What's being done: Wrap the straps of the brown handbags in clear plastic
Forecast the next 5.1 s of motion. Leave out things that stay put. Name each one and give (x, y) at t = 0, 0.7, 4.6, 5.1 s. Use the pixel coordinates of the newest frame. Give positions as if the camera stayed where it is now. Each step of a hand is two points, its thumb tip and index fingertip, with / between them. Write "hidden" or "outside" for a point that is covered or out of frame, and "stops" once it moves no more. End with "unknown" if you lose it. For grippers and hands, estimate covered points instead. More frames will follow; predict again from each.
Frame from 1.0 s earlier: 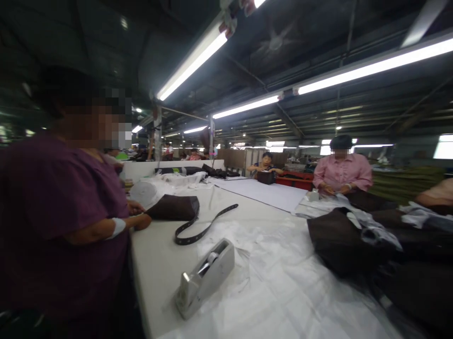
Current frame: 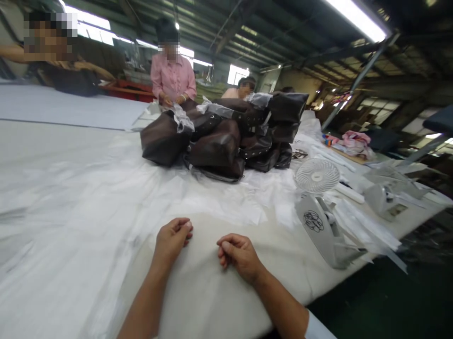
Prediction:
brown handbag with bundled wrapped strap: (163, 138) (163, 138) (163, 138) (146, 133)
right hand: (223, 243)/(219, 243) (204, 191)/(199, 181) unknown

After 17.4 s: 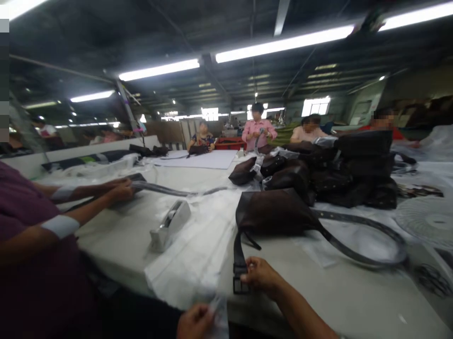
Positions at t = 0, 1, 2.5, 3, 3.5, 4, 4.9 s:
small clear plastic bag: hidden (238, 324) (241, 304) (241, 311) (240, 332) (233, 327) (236, 323)
right hand: (244, 280)/(246, 268) (249, 282)/(251, 268) (243, 291)/(243, 288) (246, 285)/(244, 285) (244, 286)/(243, 286) (240, 290)/(245, 291) (240, 292)/(244, 286)

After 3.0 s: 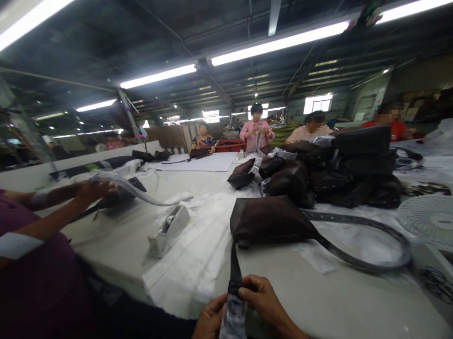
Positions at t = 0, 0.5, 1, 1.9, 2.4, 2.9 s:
small clear plastic bag: (234, 318) outside (225, 335) (229, 331) (233, 337) outside
left hand: (230, 303)/(236, 295) (235, 309)/(231, 306) (218, 307)/(226, 303) (226, 302)/(222, 285) (230, 300)/(227, 286) (230, 300)/(225, 287)
right hand: (239, 291)/(238, 291) (237, 292)/(237, 293) (233, 296)/(239, 297) (233, 299)/(239, 292) (241, 306)/(240, 301) (241, 314)/(244, 313)

